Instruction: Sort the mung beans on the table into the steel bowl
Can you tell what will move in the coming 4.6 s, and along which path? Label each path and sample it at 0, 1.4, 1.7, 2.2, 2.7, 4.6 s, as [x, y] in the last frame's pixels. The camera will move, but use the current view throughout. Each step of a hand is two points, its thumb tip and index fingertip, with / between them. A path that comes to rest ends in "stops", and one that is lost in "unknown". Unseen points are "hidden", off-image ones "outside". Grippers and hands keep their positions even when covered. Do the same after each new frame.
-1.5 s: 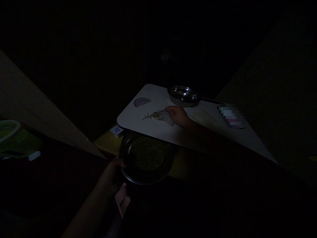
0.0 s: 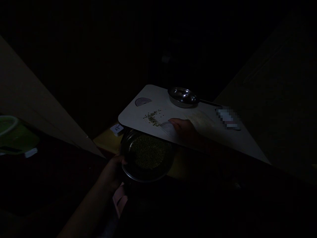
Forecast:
clear plastic protractor: [168, 128] [166, 131] [165, 129] [162, 131] [162, 131] [165, 126]
right hand: [172, 122]/[166, 123] [169, 124]/[164, 125] [167, 123]/[161, 124] [167, 125]/[160, 125] [164, 123]/[158, 124] [167, 121]/[161, 121]

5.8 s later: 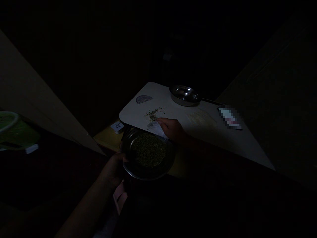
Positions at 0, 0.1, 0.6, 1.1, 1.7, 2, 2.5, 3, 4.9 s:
clear plastic protractor: [157, 129] [157, 130] [164, 129] [161, 131] [160, 131] [161, 130] [155, 130] [154, 127] [193, 121]
right hand: [159, 123]/[153, 121] [159, 123]/[153, 121] [166, 121]/[159, 121] [165, 123]/[159, 123] [163, 123]/[156, 122] [162, 122]/[156, 120] [156, 123]/[150, 121] [159, 122]/[154, 123] [198, 116]/[193, 116]

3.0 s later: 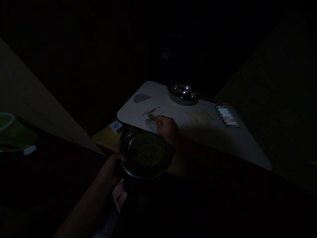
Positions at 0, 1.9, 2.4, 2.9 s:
clear plastic protractor: [153, 126] [191, 120] [184, 128] [183, 123]
right hand: [158, 121]/[152, 122] [196, 114]/[191, 115] [189, 125]/[182, 125] [188, 119]/[181, 123]

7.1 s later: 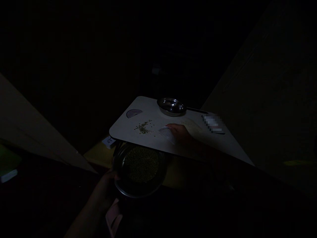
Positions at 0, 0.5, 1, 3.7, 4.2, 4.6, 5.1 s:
clear plastic protractor: [166, 132] [156, 136] [158, 135] [168, 134] [160, 133] [157, 141] [153, 138]
right hand: [169, 127]/[164, 128] [158, 132]/[153, 132] [163, 132]/[157, 132] [172, 130]/[167, 130] [164, 129]/[158, 129] [161, 136]/[155, 135] [157, 132]/[151, 130]

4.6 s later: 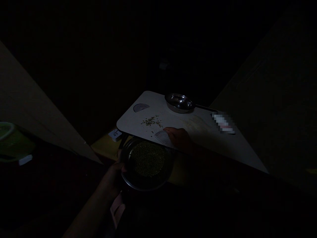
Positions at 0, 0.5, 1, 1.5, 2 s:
right hand: [167, 132]/[161, 131] [163, 127]/[157, 126] [163, 129]/[157, 128] [165, 126]/[160, 126] [161, 130]/[155, 128]

